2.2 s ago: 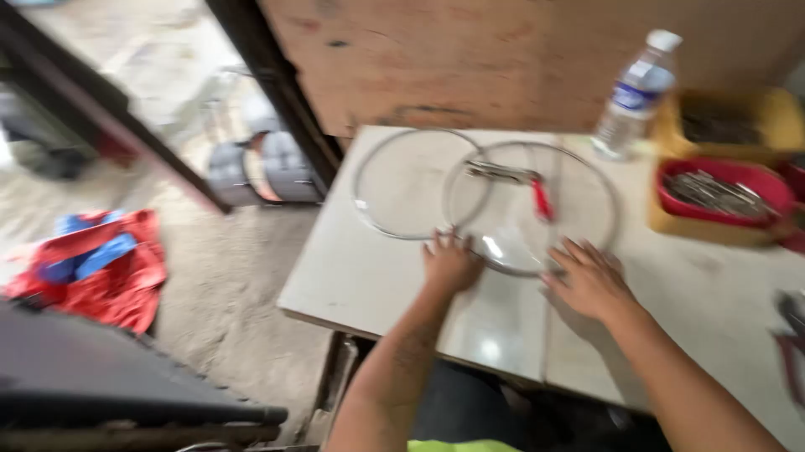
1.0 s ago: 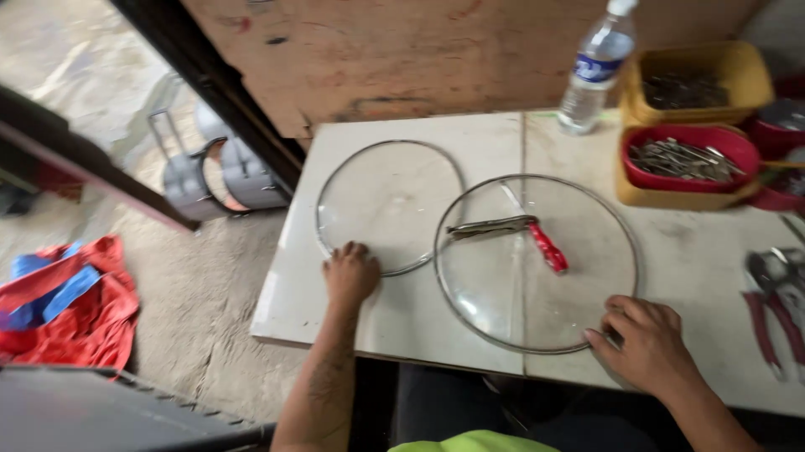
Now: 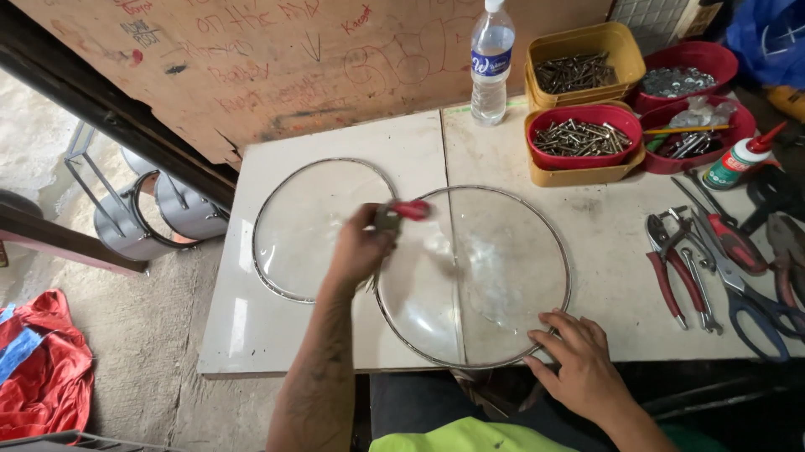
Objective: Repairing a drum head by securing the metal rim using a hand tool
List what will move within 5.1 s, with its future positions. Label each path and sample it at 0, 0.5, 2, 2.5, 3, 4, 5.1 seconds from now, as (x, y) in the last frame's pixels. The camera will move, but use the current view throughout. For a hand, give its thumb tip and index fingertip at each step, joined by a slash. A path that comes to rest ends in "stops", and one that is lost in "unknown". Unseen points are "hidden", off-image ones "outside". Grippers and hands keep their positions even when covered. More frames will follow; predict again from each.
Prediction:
locking pliers with red-handled screwdriver: (391, 220) (313, 258) (420, 219) (424, 215) (423, 213) (424, 222) (422, 212)
left hand: (391, 231)/(391, 213) (341, 245)/(337, 263) (439, 219)/(440, 216) (444, 217)/(443, 213) (446, 216)/(439, 216) (443, 223)/(435, 221) (437, 218)/(435, 217)
right hand: (529, 361)/(531, 335) (522, 350)/(515, 302) (446, 259)/(455, 222) stops

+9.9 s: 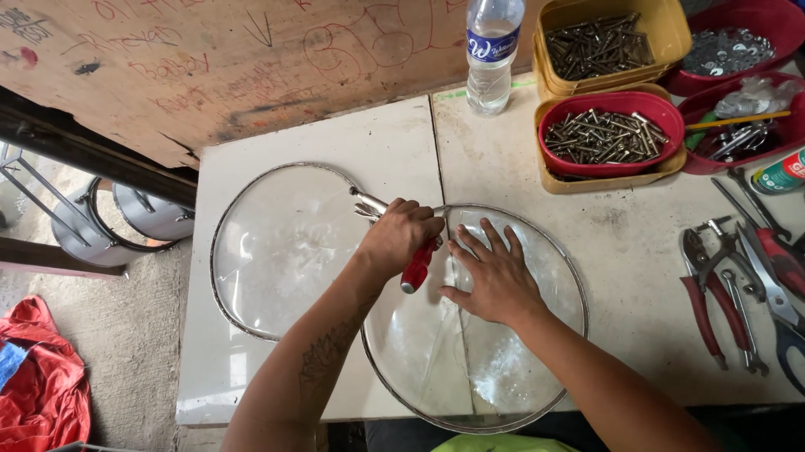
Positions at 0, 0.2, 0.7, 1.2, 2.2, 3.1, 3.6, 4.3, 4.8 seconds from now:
locking pliers with red-handled screwdriver: (414, 232) (413, 231) (416, 237) (418, 238) (421, 239) (422, 238) (423, 239) stops
left hand: (439, 242)/(428, 238) (439, 241)/(428, 238) (438, 243)/(433, 242) (442, 243)/(434, 241) (446, 241)/(438, 242) (446, 237)/(436, 241) (449, 239)/(439, 237) (455, 245)/(445, 245) (456, 244)/(446, 244)

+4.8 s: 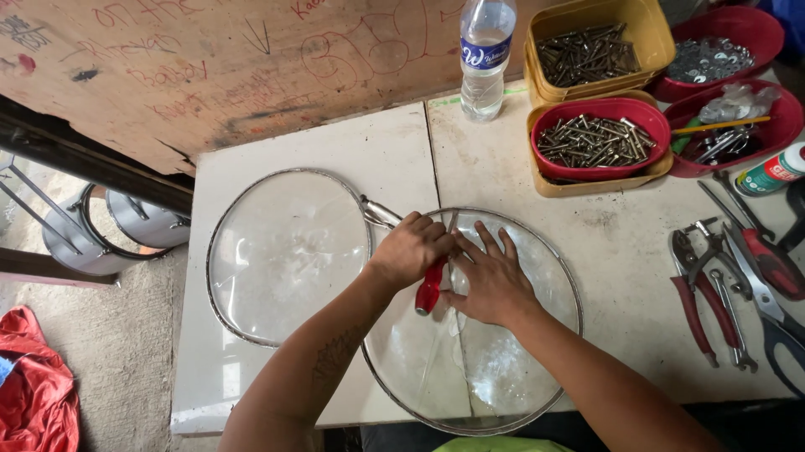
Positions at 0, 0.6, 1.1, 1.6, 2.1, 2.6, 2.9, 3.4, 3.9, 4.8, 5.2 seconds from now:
right hand: (441, 297)/(449, 253) (435, 303)/(446, 254) (448, 280)/(449, 241) stops

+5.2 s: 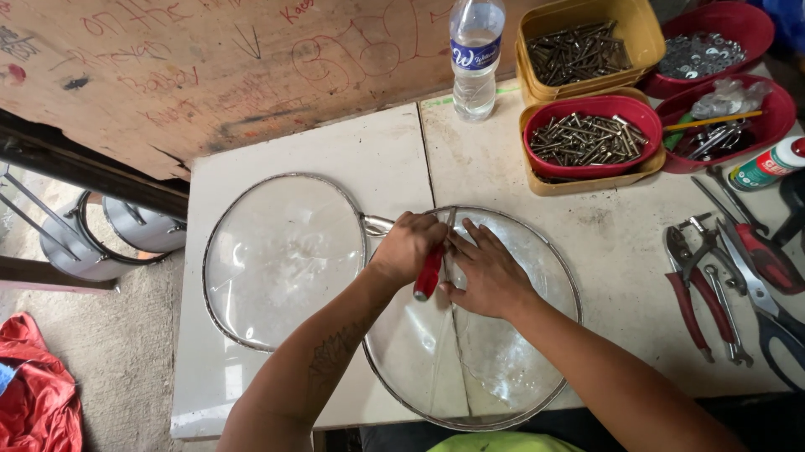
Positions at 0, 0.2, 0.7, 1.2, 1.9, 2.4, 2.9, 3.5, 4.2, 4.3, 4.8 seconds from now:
right hand: (441, 285)/(447, 249) (441, 287)/(448, 251) (457, 273)/(449, 245) stops

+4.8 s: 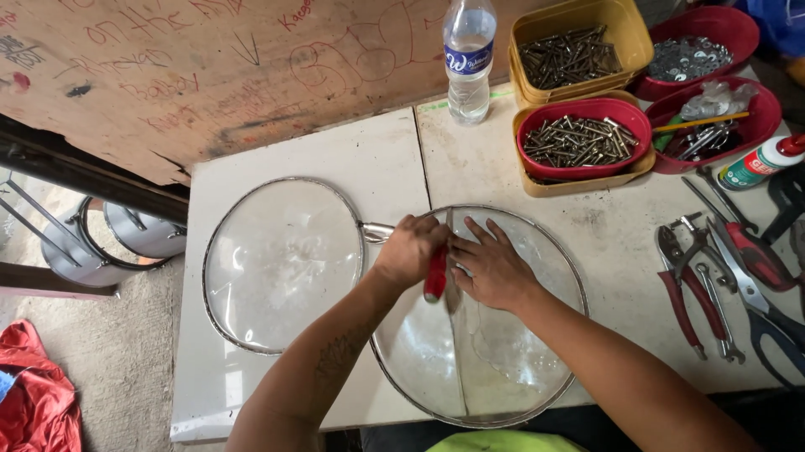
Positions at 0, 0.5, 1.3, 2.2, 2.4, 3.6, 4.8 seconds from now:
left hand: (446, 241)/(447, 240) (446, 239)/(446, 239) (451, 239)/(447, 241) (450, 238)/(451, 242) (453, 242)/(451, 245) (456, 238)/(455, 239) (460, 233)/(460, 233)
right hand: (451, 270)/(444, 251) (451, 270)/(447, 252) (453, 272)/(450, 255) (451, 270)/(448, 254) (451, 271)/(453, 258) stops

